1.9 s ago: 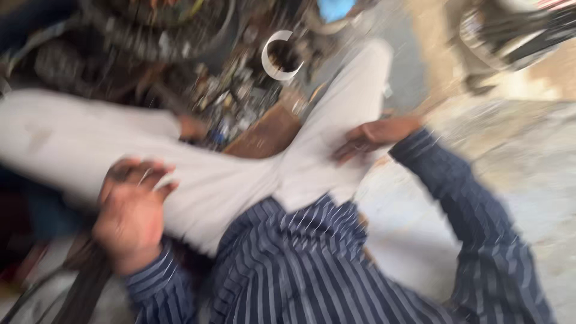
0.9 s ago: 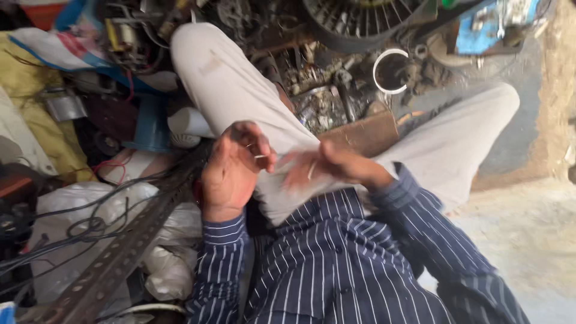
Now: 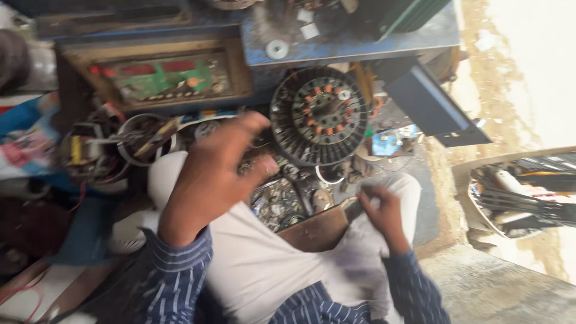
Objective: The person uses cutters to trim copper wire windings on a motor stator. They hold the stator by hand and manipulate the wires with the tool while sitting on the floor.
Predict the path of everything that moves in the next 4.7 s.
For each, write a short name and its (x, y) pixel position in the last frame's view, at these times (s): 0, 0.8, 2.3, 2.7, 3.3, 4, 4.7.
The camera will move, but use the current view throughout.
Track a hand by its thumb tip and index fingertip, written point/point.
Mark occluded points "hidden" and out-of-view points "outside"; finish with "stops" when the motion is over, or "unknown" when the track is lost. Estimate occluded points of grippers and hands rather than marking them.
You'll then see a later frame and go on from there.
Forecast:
yellow-handled metal snips: (364, 79) (372, 56) (414, 276) (344, 253) (332, 239) (316, 219) (332, 225)
left hand: (261, 146)/(244, 114) (302, 101)/(329, 79) (349, 207)/(369, 213) (310, 184)/(331, 176) (303, 176)/(316, 182) (314, 186)/(326, 190) (327, 203)/(339, 201)
right hand: (358, 194)/(362, 187) (375, 119)/(389, 110) (361, 255)/(360, 216) (348, 255)/(340, 238) (343, 233)/(337, 225) (353, 227)/(337, 227) (344, 258)/(333, 253)

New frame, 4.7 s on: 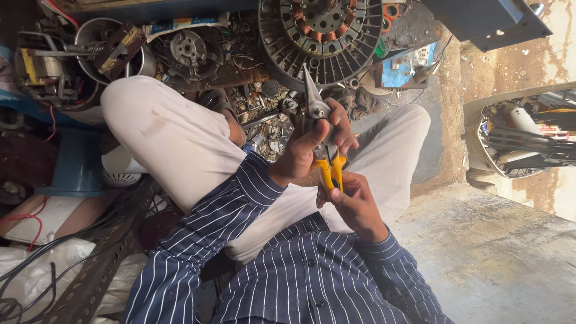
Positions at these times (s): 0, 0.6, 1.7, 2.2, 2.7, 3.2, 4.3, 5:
yellow-handled metal snips: (322, 138) (331, 149) (370, 126) (328, 134) (322, 131) (334, 145) (396, 94) (389, 115)
round motor stator with copper windings: (322, 13) (322, 13) (322, 13) (322, 13) (322, 13) (322, 13) (322, 26) (317, 38)
left hand: (320, 127)/(336, 127) (329, 122)/(348, 128) (336, 77)/(317, 51) (321, 96)/(331, 106) (324, 98)/(331, 102) (346, 125)/(347, 130) (350, 18)/outside (353, 44)/(355, 30)
right hand: (337, 192)/(324, 187) (350, 179)/(325, 177) (370, 167)/(369, 142) (353, 168)/(353, 143) (346, 149)/(331, 154) (323, 172)/(323, 163) (421, 113)/(427, 95) (399, 137)/(406, 133)

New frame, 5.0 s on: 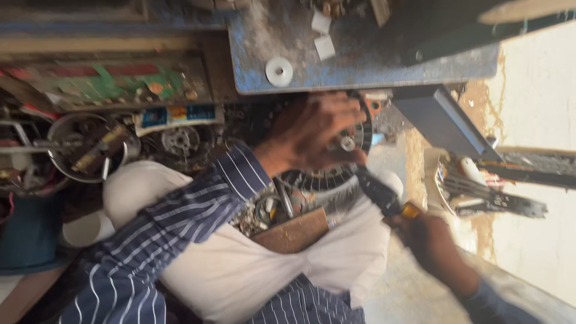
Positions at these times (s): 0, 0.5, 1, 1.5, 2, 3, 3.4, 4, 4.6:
yellow-handled metal snips: (383, 196) (376, 203) (382, 183) (372, 189) (373, 181) (370, 176) (379, 171) (381, 164) (389, 183)
round motor stator with copper windings: (324, 140) (331, 144) (331, 133) (330, 131) (320, 136) (330, 138) (332, 134) (332, 124) (331, 129)
left hand: (363, 166)/(360, 126) (367, 172)/(361, 130) (372, 153)/(364, 118) (370, 146)/(359, 118) (357, 141)/(350, 119) (375, 154)/(356, 107) (382, 143)/(368, 105) (372, 127)/(357, 98) (374, 133)/(355, 109)
right hand: (392, 222)/(399, 216) (381, 225)/(390, 218) (390, 200)/(401, 198) (381, 212)/(385, 209) (378, 206)/(391, 180) (370, 193)/(379, 194) (384, 192)/(394, 185) (380, 189)/(388, 181) (404, 197)/(415, 190)

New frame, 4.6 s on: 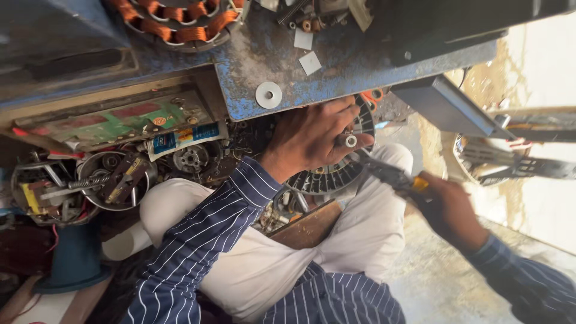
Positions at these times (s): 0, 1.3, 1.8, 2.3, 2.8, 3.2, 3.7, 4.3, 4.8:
yellow-handled metal snips: (394, 177) (400, 153) (376, 190) (394, 205) (389, 189) (381, 172) (385, 156) (395, 170) (393, 179)
round motor stator with copper windings: (327, 141) (332, 136) (334, 135) (349, 168) (348, 157) (337, 138) (333, 133) (327, 141) (321, 140)
left hand: (371, 144)/(349, 115) (375, 138)/(354, 108) (385, 137)/(358, 80) (362, 182)/(381, 93) (373, 162)/(372, 108) (362, 139)/(362, 93) (354, 132)/(353, 89) (355, 138)/(355, 95) (359, 142)/(356, 93)
right hand: (411, 191)/(421, 183) (399, 171)/(405, 169) (368, 209)/(368, 218) (389, 229)/(384, 219) (396, 207)/(394, 200) (390, 186)/(397, 184) (394, 169)/(405, 167) (416, 194)/(418, 182) (406, 199)/(408, 199)

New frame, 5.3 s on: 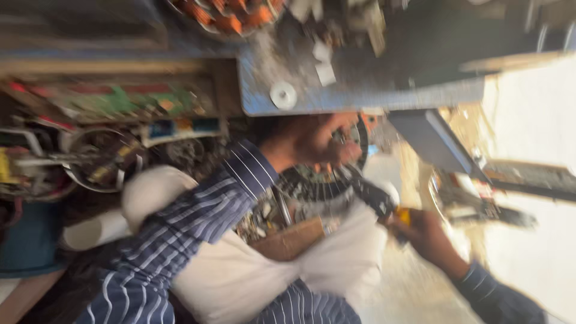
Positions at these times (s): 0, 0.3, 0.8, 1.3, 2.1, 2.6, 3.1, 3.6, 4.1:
yellow-handled metal snips: (376, 199) (386, 205) (386, 193) (379, 190) (374, 190) (372, 173) (375, 180) (378, 191) (378, 191)
round motor stator with copper windings: (320, 149) (334, 150) (336, 149) (335, 149) (328, 154) (334, 161) (341, 147) (336, 143) (332, 145)
left hand: (358, 153)/(372, 117) (361, 144)/(369, 108) (365, 155)/(371, 109) (366, 151)/(365, 104) (360, 156)/(351, 127) (358, 151)/(334, 121) (364, 147)/(358, 101) (364, 149)/(355, 111) (367, 152)/(359, 114)
right hand: (387, 216)/(392, 220) (395, 229)/(391, 227) (389, 213)/(395, 214) (386, 214)/(378, 195) (373, 211)/(392, 215) (376, 199)/(387, 187) (389, 207)/(396, 201) (400, 212)/(405, 214) (387, 208)/(396, 206)

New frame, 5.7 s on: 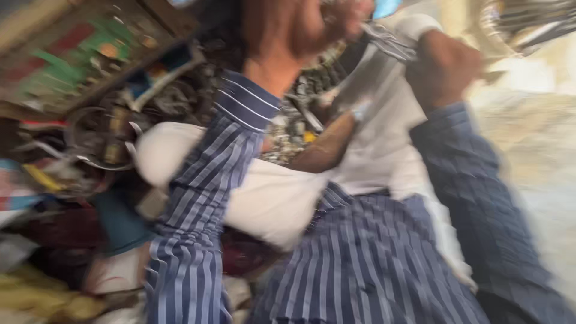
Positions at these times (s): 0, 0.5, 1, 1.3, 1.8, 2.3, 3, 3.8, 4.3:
yellow-handled metal snips: (392, 43) (400, 36) (375, 28) (383, 50) (409, 84) (394, 46) (408, 61) (411, 69) (410, 48)
round motor stator with copper windings: (311, 31) (306, 32) outside (320, 11) (322, 26) (318, 19) (320, 28) (318, 21) (325, 22)
left hand: (370, 25)/(361, 4) (339, 0)/outside outside outside outside outside (353, 5)/outside outside outside
right hand: (415, 53)/(418, 59) (414, 61)/(415, 48) (389, 44)/(396, 32) (369, 82)/(370, 78) (409, 109)/(413, 109) (407, 60)/(422, 61) (434, 77)/(436, 64) (439, 93)/(444, 89) (436, 59)/(451, 58)

